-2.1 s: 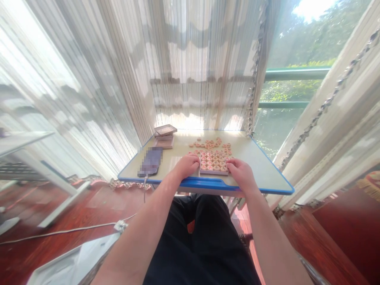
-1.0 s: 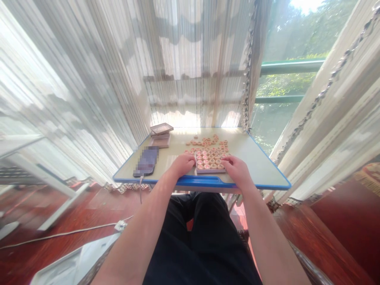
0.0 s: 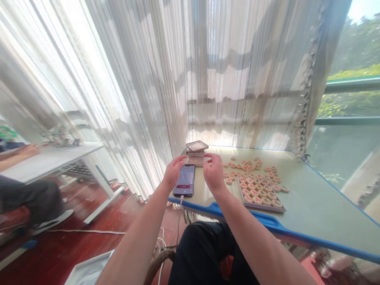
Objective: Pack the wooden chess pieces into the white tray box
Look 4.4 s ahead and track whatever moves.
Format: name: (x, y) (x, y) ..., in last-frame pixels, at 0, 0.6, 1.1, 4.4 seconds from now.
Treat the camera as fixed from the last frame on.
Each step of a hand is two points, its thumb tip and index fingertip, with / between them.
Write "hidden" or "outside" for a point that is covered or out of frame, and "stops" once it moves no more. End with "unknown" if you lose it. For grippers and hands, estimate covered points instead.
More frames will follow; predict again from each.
left hand: (182, 161)/(187, 158) (174, 144)/(176, 144) (183, 142)/(186, 146) (184, 147)/(183, 145)
right hand: (208, 162)/(204, 155) (209, 143)/(211, 143) (205, 147)/(209, 144) (202, 142)/(200, 143)

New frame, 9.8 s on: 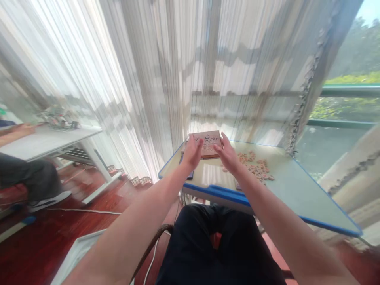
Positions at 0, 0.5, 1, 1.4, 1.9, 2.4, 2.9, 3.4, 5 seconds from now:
white tray box filled with chess pieces: (242, 184) (242, 184) (242, 184) (242, 184) (242, 184) (249, 187) (256, 191) (264, 196) (273, 163)
box lid with printed calligraphy: (207, 143) (258, 166) (253, 174) (250, 174) (249, 175) (249, 176) (249, 180) (271, 190) (277, 158)
right hand: (214, 144)/(219, 131) (273, 171)/(272, 158) (266, 173)/(261, 166) (264, 174)/(260, 167) (261, 176)/(257, 168) (259, 177)/(254, 171) (261, 183)/(257, 175) (283, 194)/(275, 185) (284, 162)/(280, 161)

